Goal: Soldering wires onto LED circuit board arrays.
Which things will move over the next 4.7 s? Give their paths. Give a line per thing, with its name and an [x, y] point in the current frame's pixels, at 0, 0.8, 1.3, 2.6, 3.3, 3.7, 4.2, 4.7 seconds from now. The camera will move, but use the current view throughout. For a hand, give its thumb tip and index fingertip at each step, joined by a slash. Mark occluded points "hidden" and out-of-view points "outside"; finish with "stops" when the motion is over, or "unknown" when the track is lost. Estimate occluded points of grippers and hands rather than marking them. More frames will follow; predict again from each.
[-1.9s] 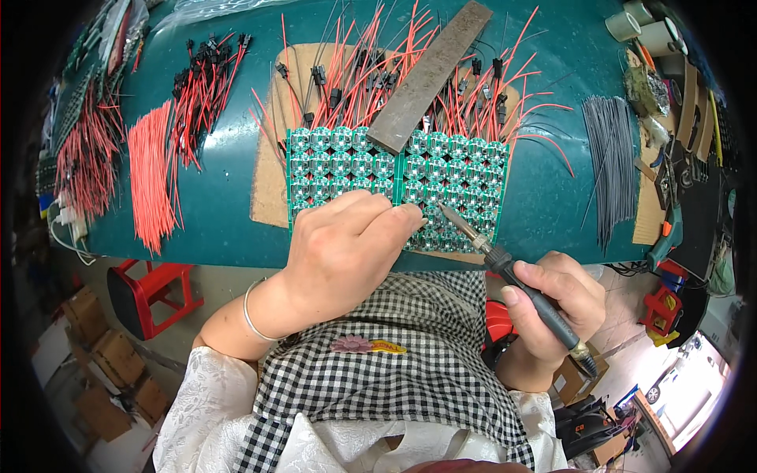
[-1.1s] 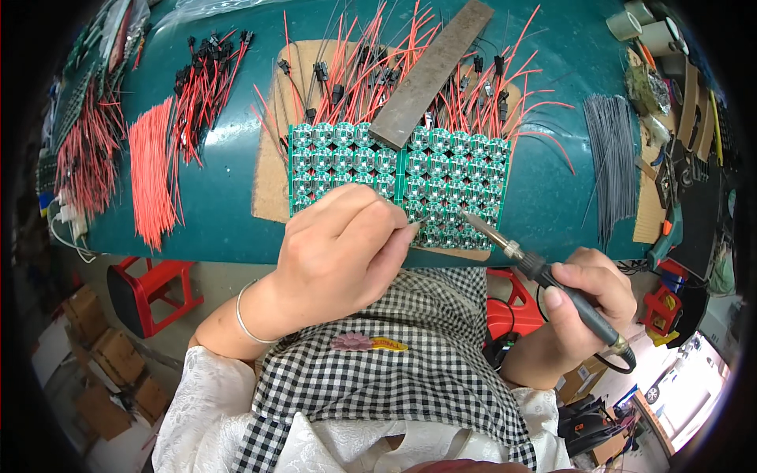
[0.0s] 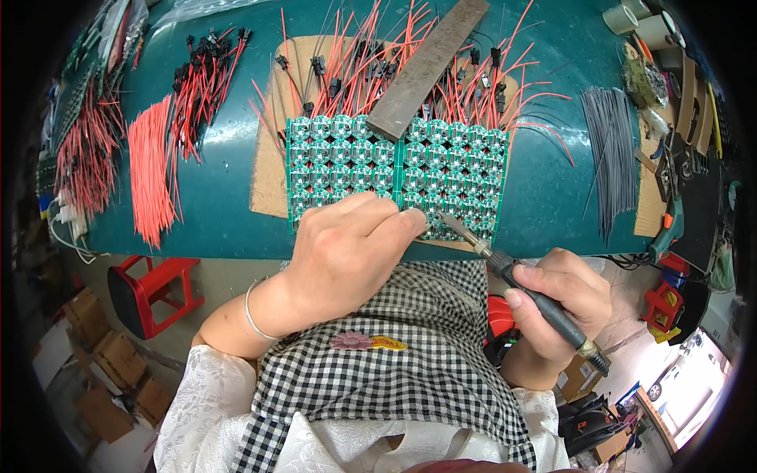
black-handled soldering iron: [520, 281] [513, 306] [520, 306] [483, 322] [468, 321] [487, 307] [473, 300] [517, 296]
thin silver solder wire: [431, 225] [422, 245] [428, 245] [407, 247] [404, 246] [412, 230] [413, 220] [400, 215]
left hand: [402, 231]/[413, 221] [398, 258]/[406, 249] [401, 259]/[410, 247] [382, 261]/[391, 250] [386, 252]/[386, 253] [386, 239]/[393, 231] [392, 229]/[399, 221] [379, 221]/[379, 223]
right hand: [502, 294]/[519, 271] [495, 311]/[514, 295] [504, 314]/[521, 296] [464, 324]/[486, 315] [459, 332]/[476, 323] [467, 314]/[493, 301] [457, 308]/[475, 297] [495, 303]/[524, 289]

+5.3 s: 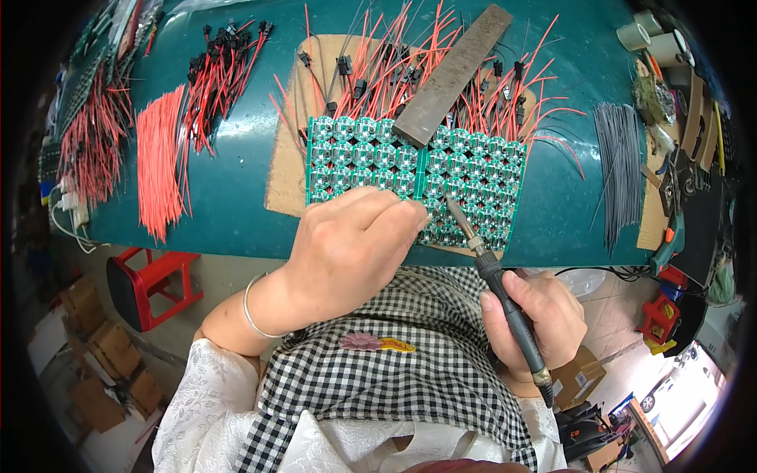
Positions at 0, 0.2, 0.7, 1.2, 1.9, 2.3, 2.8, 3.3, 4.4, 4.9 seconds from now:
black-handled soldering iron: [502, 289] [500, 288] [525, 293] [523, 273] [509, 264] [510, 264] [507, 263] [515, 264] [527, 248] [508, 243]
thin silver solder wire: [431, 209] [432, 207] [385, 221] [437, 188] [437, 182] [440, 183] [438, 181] [441, 186] [441, 163] [448, 159]
left hand: [409, 222]/[415, 216] [408, 217]/[416, 211] [362, 230]/[361, 235] [419, 197]/[422, 188] [415, 198]/[425, 184] [415, 200]/[426, 186] [415, 199]/[426, 187] [415, 203]/[428, 190] [416, 180]/[426, 164] [426, 177]/[432, 162]
right hand: [484, 294]/[507, 278] [479, 293]/[505, 278] [504, 301]/[534, 283] [500, 274]/[529, 255] [489, 269]/[514, 250] [489, 269]/[514, 248] [488, 271]/[512, 249] [493, 270]/[520, 252] [504, 249]/[534, 229] [487, 246]/[513, 227]

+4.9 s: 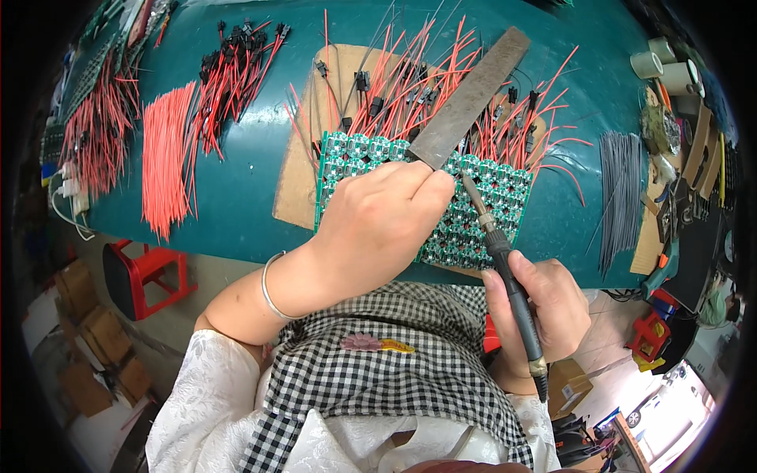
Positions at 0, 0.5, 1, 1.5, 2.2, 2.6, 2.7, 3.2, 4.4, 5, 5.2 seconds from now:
black-handled soldering iron: [507, 270] [540, 278] [524, 264] [549, 252] [558, 268] [533, 271] [529, 269] [534, 267] [522, 295] stops
thin silver solder wire: [457, 182] [441, 201] [448, 184] [452, 182] [438, 203] [437, 207] [437, 206] [442, 202] [434, 229] [439, 223] [440, 221]
left hand: [434, 197]/[441, 184] [408, 215]/[421, 202] [422, 200]/[437, 187] [428, 200]/[435, 190] [412, 216]/[421, 210] [409, 218]/[419, 209] [409, 217]/[420, 208] [415, 214]/[429, 203] [402, 240]/[417, 231] [414, 229]/[423, 222] [418, 228]/[426, 220]
right hand: [487, 270]/[514, 256] [517, 277]/[547, 262] [503, 263]/[530, 245] [531, 260]/[550, 231] [538, 280]/[560, 252] [517, 279]/[537, 256] [512, 277]/[533, 254] [517, 276]/[535, 251] [505, 305]/[524, 279] [507, 300]/[526, 274] [505, 301]/[522, 274]

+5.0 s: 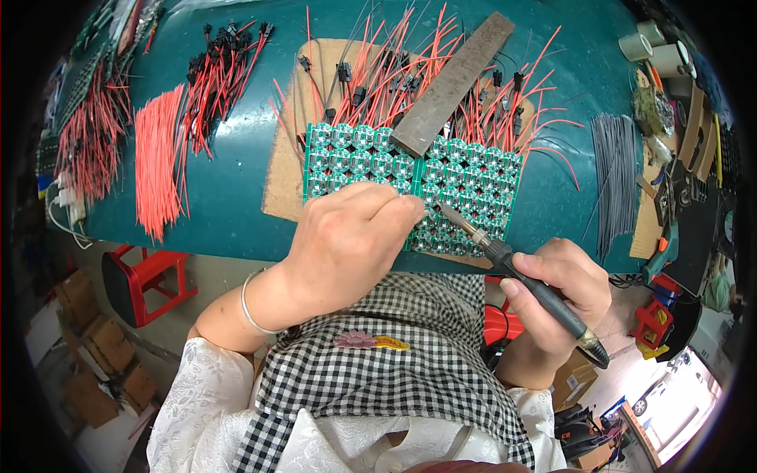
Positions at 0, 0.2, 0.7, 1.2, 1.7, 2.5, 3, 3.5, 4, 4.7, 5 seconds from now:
black-handled soldering iron: [520, 272] [519, 274] [516, 284] [497, 290] [515, 317] [513, 306] [522, 302] [512, 296] [523, 323] [497, 319] [497, 318]
thin silver solder wire: [428, 210] [430, 209] [417, 218] [417, 221] [415, 242] [419, 240] [417, 241] [424, 235] [409, 256] stops
left hand: [404, 217]/[412, 210] [409, 217]/[416, 208] [396, 222]/[392, 223] [395, 226]/[393, 230] [392, 245]/[397, 241] [395, 245]/[403, 237] [394, 248]/[402, 241] [398, 243]/[408, 235] [388, 261]/[387, 260] [388, 265]/[391, 261] [391, 265]/[394, 260]
right hand: [502, 286]/[519, 257] [500, 286]/[515, 257] [497, 289]/[516, 267] [482, 294]/[498, 276] [496, 317]/[518, 301] [492, 312]/[515, 294] [503, 312]/[523, 291] [496, 307]/[508, 283] [505, 328]/[526, 310] [478, 324]/[497, 310] [479, 325]/[499, 310]

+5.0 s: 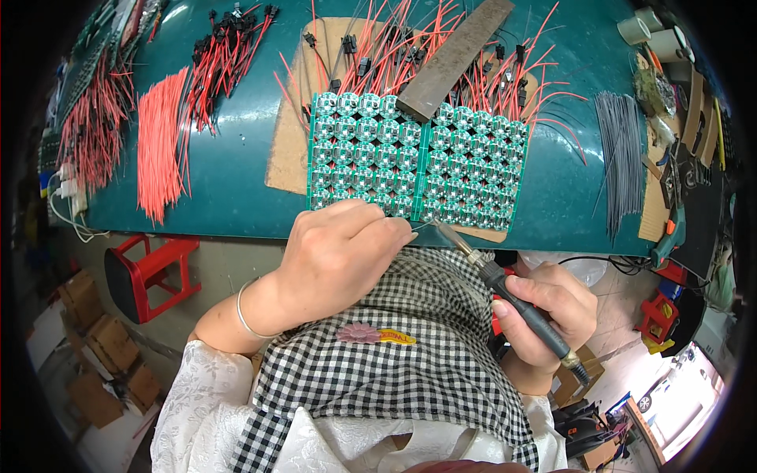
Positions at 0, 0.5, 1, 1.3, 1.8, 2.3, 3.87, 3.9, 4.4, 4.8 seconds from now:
black-handled soldering iron: [511, 292] [518, 290] [517, 287] [540, 301] [483, 304] [465, 311] [491, 290] [497, 290] [501, 269] [482, 265]
thin silver solder wire: [420, 227] [426, 226] [429, 226] [414, 229] [408, 224] [413, 222] [394, 203] [389, 200] [416, 185] [421, 181]
left hand: [398, 239]/[402, 232] [404, 235]/[408, 229] [409, 235]/[415, 228] [397, 237]/[392, 237] [382, 237]/[387, 231] [392, 234]/[395, 226] [381, 207]/[376, 207] [379, 205]/[375, 203] [395, 196]/[402, 186] [398, 193]/[402, 184]
right hand: [492, 301]/[513, 282] [499, 301]/[518, 279] [499, 302]/[512, 276] [514, 316]/[539, 293] [467, 309]/[487, 296] [454, 312]/[463, 303] [475, 295]/[497, 278] [482, 295]/[506, 279] [482, 275]/[505, 253] [465, 271]/[485, 253]

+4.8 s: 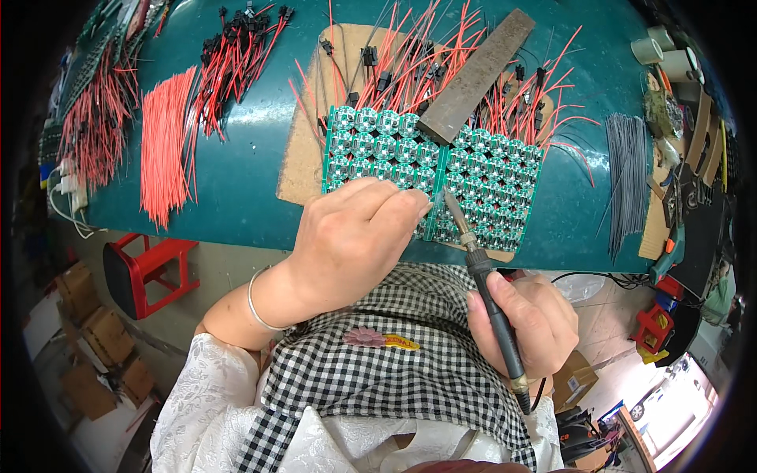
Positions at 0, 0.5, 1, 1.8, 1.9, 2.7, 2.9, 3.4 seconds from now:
black-handled soldering iron: [490, 287] [530, 284] [507, 264] [537, 254] [532, 250] [509, 246] [509, 246] [570, 174]
thin silver solder wire: [433, 201] [422, 194] [433, 178] [433, 168] [436, 163] [439, 155] [440, 155] [421, 175]
left hand: [409, 212]/[415, 204] [398, 202]/[400, 198] [411, 194]/[417, 183] [412, 178]/[412, 176] [419, 174]/[418, 169] [420, 172]/[419, 162] [422, 171]/[419, 163] [400, 185]/[406, 180]
right hand: [472, 292]/[494, 277] [507, 291]/[539, 272] [488, 267]/[511, 248] [516, 259]/[547, 238] [510, 254]/[540, 232] [490, 248]/[513, 227] [487, 247]/[514, 224] [530, 205]/[552, 169]

